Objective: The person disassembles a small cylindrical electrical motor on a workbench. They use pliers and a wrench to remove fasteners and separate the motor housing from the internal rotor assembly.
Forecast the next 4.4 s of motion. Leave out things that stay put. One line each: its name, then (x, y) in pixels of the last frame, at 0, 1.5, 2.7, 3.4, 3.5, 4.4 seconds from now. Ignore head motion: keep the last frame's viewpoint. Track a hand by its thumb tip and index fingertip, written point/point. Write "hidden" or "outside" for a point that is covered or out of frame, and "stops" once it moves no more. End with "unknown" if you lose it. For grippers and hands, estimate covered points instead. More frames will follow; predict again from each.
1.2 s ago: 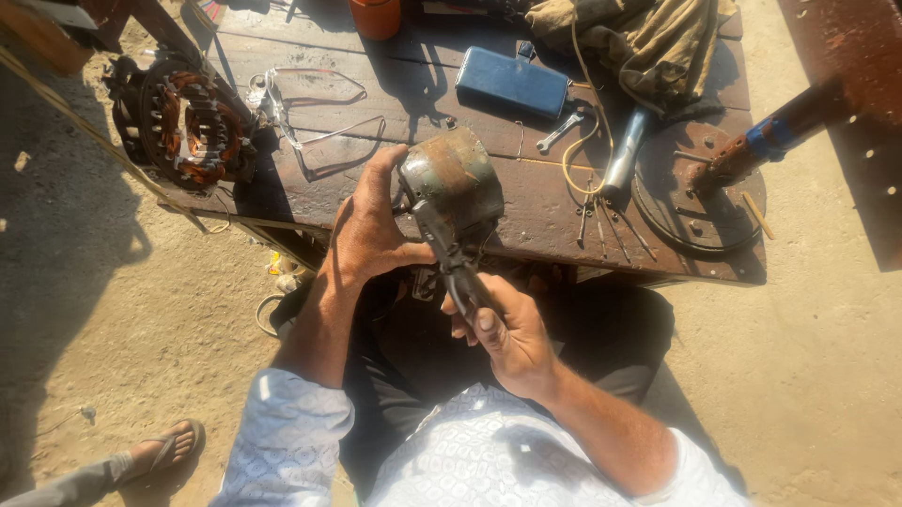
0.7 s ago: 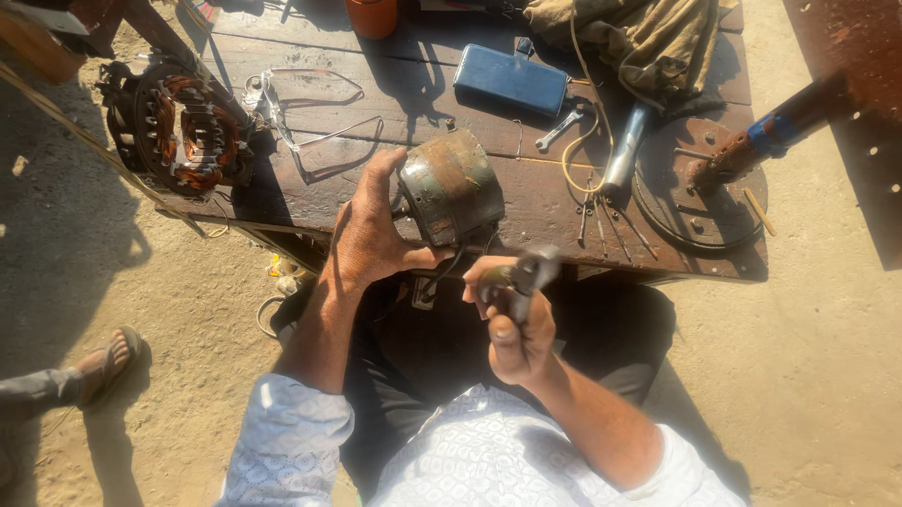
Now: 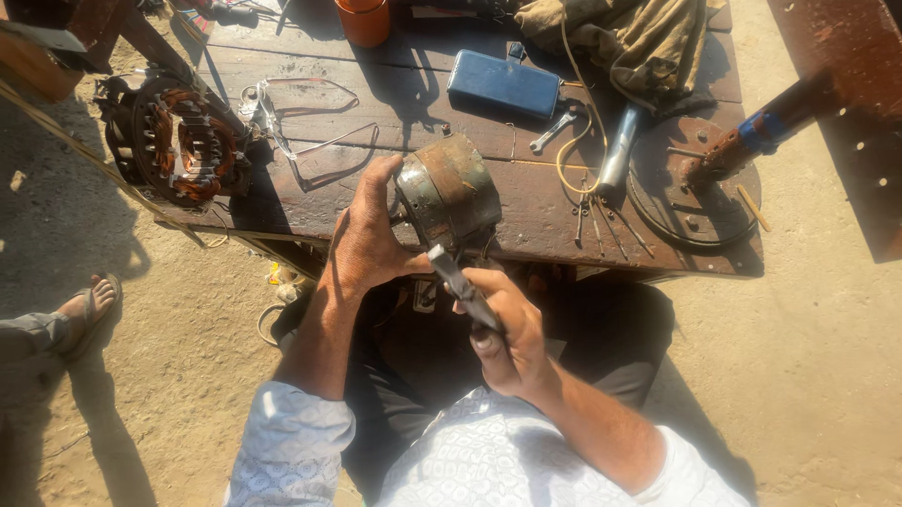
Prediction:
metal pliers: (467, 293) (453, 287) (498, 212) (510, 264) (513, 205) (540, 176)
cylindrical motor housing with stator: (443, 194) (433, 191) (431, 190) (439, 189) (436, 180) (431, 178)
motor end cap with rotor and shaft: (476, 177) (467, 172) (465, 169) (473, 171) (471, 161) (467, 155)
left hand: (444, 261)/(396, 158) (442, 252)/(392, 148) (444, 254)/(391, 151) (446, 252)/(394, 150) (447, 248)/(393, 144) (447, 243)/(387, 143)
right hand: (485, 339)/(472, 319) (481, 338)/(471, 317) (488, 239)/(514, 241) (501, 288)/(528, 267) (490, 239)/(521, 242) (530, 215)/(556, 222)

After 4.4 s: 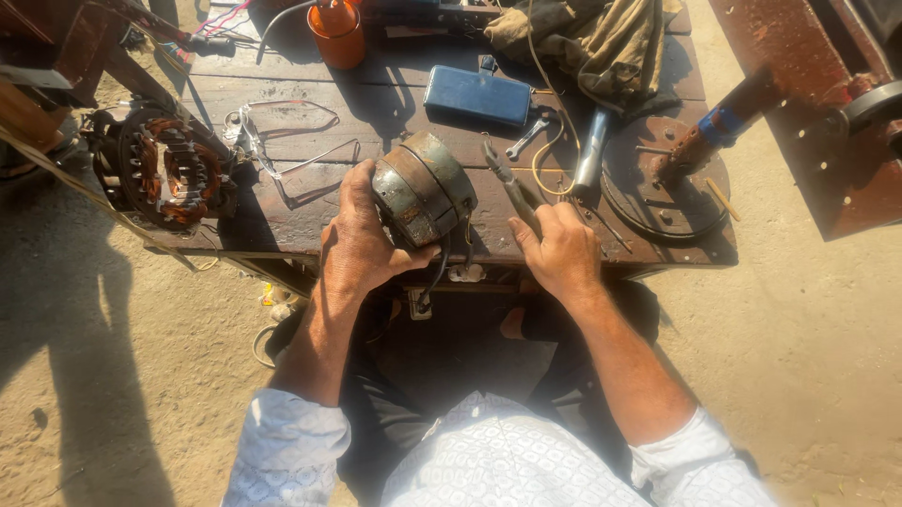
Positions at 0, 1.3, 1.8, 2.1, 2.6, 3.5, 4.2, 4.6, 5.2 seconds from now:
metal pliers: (513, 187) hidden (534, 210) stops
cylindrical motor housing with stator: (414, 196) (476, 213) (456, 226) (461, 225) (474, 207) (398, 176) (402, 191) stops
motor end cap with rotor and shaft: (447, 172) (480, 182) (452, 206) (452, 207) (525, 156) (534, 244) (510, 230) (538, 241) (518, 238)
left hand: (433, 255)/(371, 166) (492, 264)/(399, 185) (502, 247)/(419, 183) (503, 251)/(425, 184) (503, 252)/(428, 181) (439, 210)/(348, 166) (448, 272)/(416, 241) (517, 291)/(488, 219) (509, 281)/(489, 220)
right hand: (512, 224)/(538, 229) (488, 163)/(499, 127) (403, 153)/(424, 135) (391, 145)/(412, 149) (617, 27)/(580, 61) (679, 163)/(615, 182) (642, 164)/(587, 169) (664, 181)/(617, 199) (583, 224)/(593, 206)

